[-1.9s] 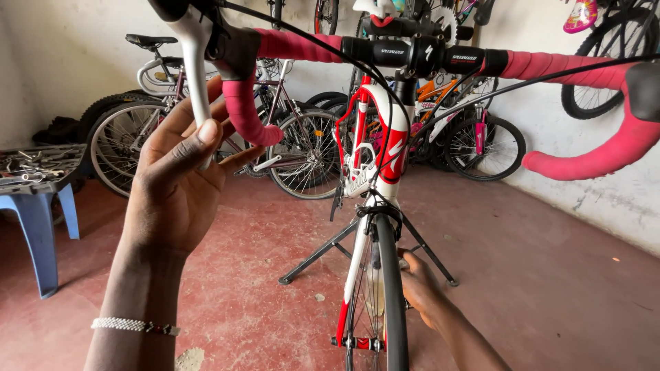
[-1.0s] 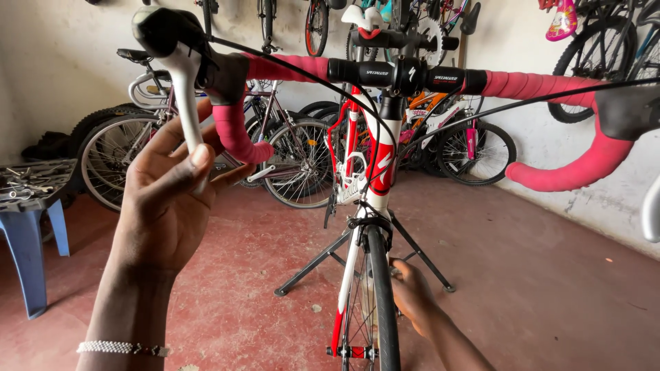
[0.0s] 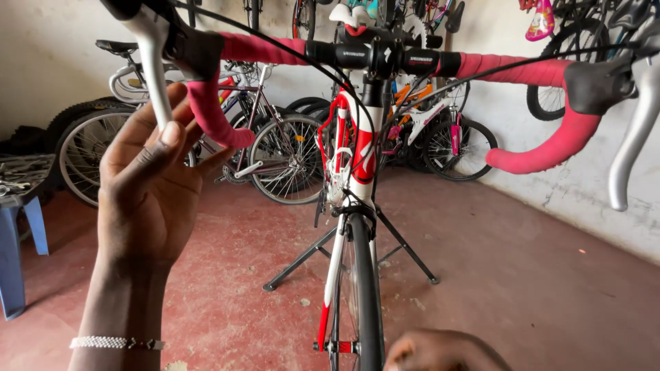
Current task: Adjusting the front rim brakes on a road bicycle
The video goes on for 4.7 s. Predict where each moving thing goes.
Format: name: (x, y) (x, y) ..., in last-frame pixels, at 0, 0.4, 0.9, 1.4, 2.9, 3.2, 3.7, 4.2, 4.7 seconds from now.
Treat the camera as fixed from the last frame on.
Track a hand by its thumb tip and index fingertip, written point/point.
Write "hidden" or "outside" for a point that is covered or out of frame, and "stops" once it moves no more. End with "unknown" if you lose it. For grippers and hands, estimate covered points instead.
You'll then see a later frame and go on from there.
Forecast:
red and white road bicycle: (362, 173) (364, 179) (359, 183) (360, 185) (360, 186) (359, 184) stops
left hand: (176, 134)/(182, 90) (190, 144)/(201, 103) (199, 152)/(202, 107) (196, 156)/(199, 107) (207, 164)/(174, 86) (210, 164)/(181, 87) (201, 161)/(193, 102) (206, 162)/(192, 103) (221, 152)/(221, 118)

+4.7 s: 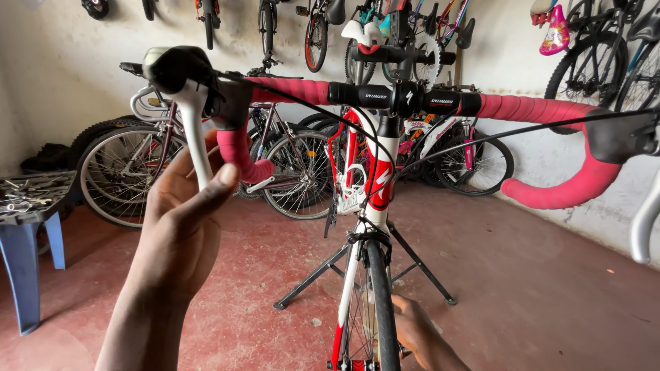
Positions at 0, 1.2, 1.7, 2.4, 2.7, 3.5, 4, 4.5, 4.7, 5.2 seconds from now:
left hand: (234, 171)/(234, 135) (255, 166)/(246, 151) (247, 162)/(245, 140) (204, 191)/(242, 187) (348, 263)/(345, 264) (370, 250)/(361, 251) (370, 252)/(367, 255) (354, 256)/(345, 255) (367, 246)/(362, 255) (412, 284)/(411, 275)

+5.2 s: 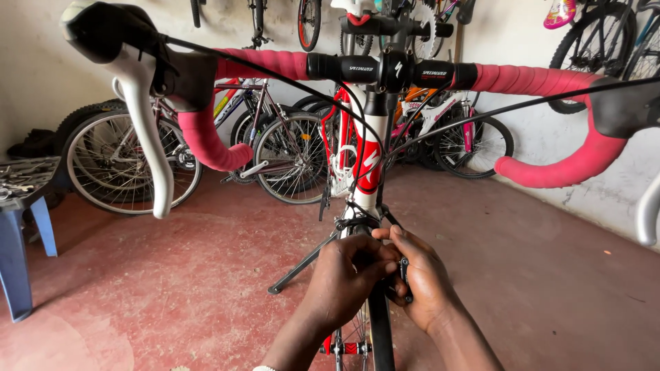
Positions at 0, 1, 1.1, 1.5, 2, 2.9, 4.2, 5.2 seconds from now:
folding hex key multi-tool: (403, 278) (399, 249) (403, 250) (396, 261) (404, 270) (399, 271) (397, 290) (393, 280)
left hand: (393, 267)/(393, 257) (348, 251)/(349, 257) (355, 257)/(361, 266) (367, 248)/(371, 254) (364, 254)/(372, 259) (336, 250)/(332, 243) (377, 286)/(376, 279) (373, 278)/(380, 265)
right hand: (394, 228)/(376, 234) (399, 231)/(391, 237) (401, 230)/(392, 240) (394, 238)/(383, 241) (394, 244)/(389, 246) (392, 246)/(379, 245) (389, 269)/(386, 266) (398, 262)/(384, 271)

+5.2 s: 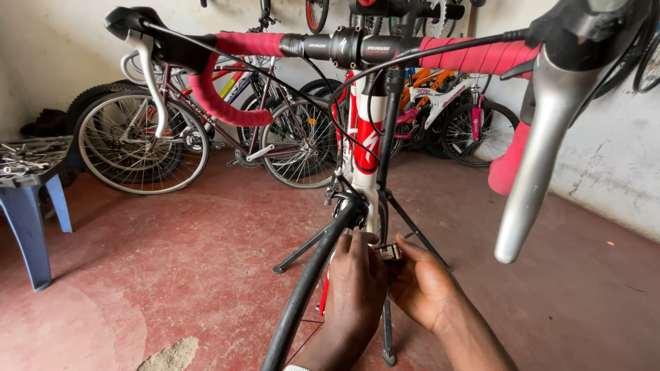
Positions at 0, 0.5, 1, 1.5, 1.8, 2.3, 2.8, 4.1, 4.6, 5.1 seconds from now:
folding hex key multi-tool: (389, 254) (398, 265) (397, 262) (387, 229) (372, 242) (370, 229) hidden (371, 225) (367, 225) (374, 233)
left hand: (370, 250)/(376, 239) (378, 245)/(378, 241) (369, 246)/(374, 250) (351, 227)/(366, 223) (351, 226)/(365, 222) (350, 226)/(364, 224) (352, 216)/(372, 228) (352, 217)/(368, 217) (353, 218)/(370, 221) (355, 218)/(369, 223)
right hand: (394, 238)/(380, 246) (390, 246)/(381, 247) (387, 239)/(386, 250) (384, 225)/(378, 229) (374, 228)/(368, 231) (370, 231)/(366, 223) (373, 235)/(364, 223) (375, 201)/(385, 212) (369, 213)/(376, 227) (371, 222)/(375, 222)

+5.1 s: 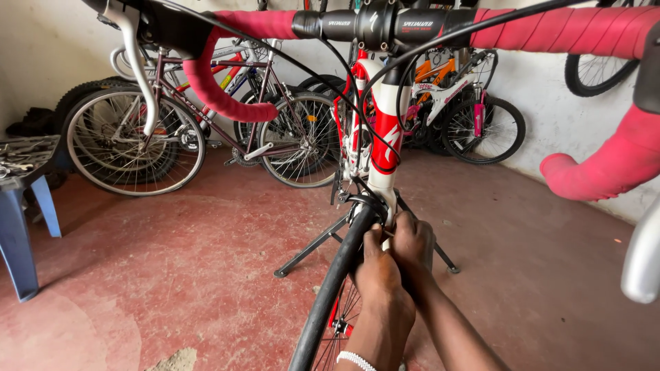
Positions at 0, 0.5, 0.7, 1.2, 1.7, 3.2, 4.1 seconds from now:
folding hex key multi-tool: (397, 241) (405, 251) (409, 255) hidden hidden (412, 269) (336, 242)
left hand: (377, 226)/(393, 230) (410, 212)/(408, 227) (375, 182)/(388, 188) (352, 234)/(357, 258) (343, 258)/(345, 287) (345, 249)/(351, 262) (340, 218)/(347, 225)
right hand: (390, 228)/(394, 227) (407, 220)/(398, 235) (409, 219)/(406, 246) (372, 253)/(381, 266) (381, 249)/(397, 253) (399, 241)/(401, 252) (379, 225)/(390, 216)

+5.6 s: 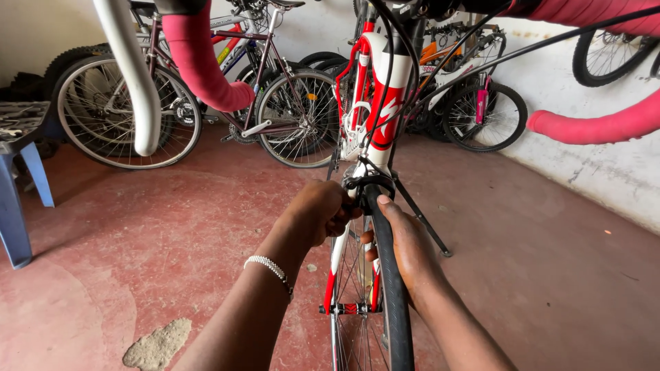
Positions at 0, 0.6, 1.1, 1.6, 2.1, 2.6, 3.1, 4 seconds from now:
folding hex key multi-tool: (349, 209) (349, 210) (338, 218) hidden hidden hidden (350, 229) (348, 217)
left hand: (345, 199)/(353, 205) (341, 198)/(353, 205) (346, 200)/(355, 202) (346, 200)/(356, 210) (339, 204)/(349, 209) (349, 198)/(349, 201) (351, 203)/(353, 200) (364, 186)/(354, 195)
right hand: (374, 198)/(369, 227) (374, 198)/(367, 226) (373, 197)/(368, 225) (373, 197)/(366, 224) (373, 196)/(367, 224) (371, 196)/(364, 226) (382, 195)/(364, 225) (402, 196)/(372, 223)

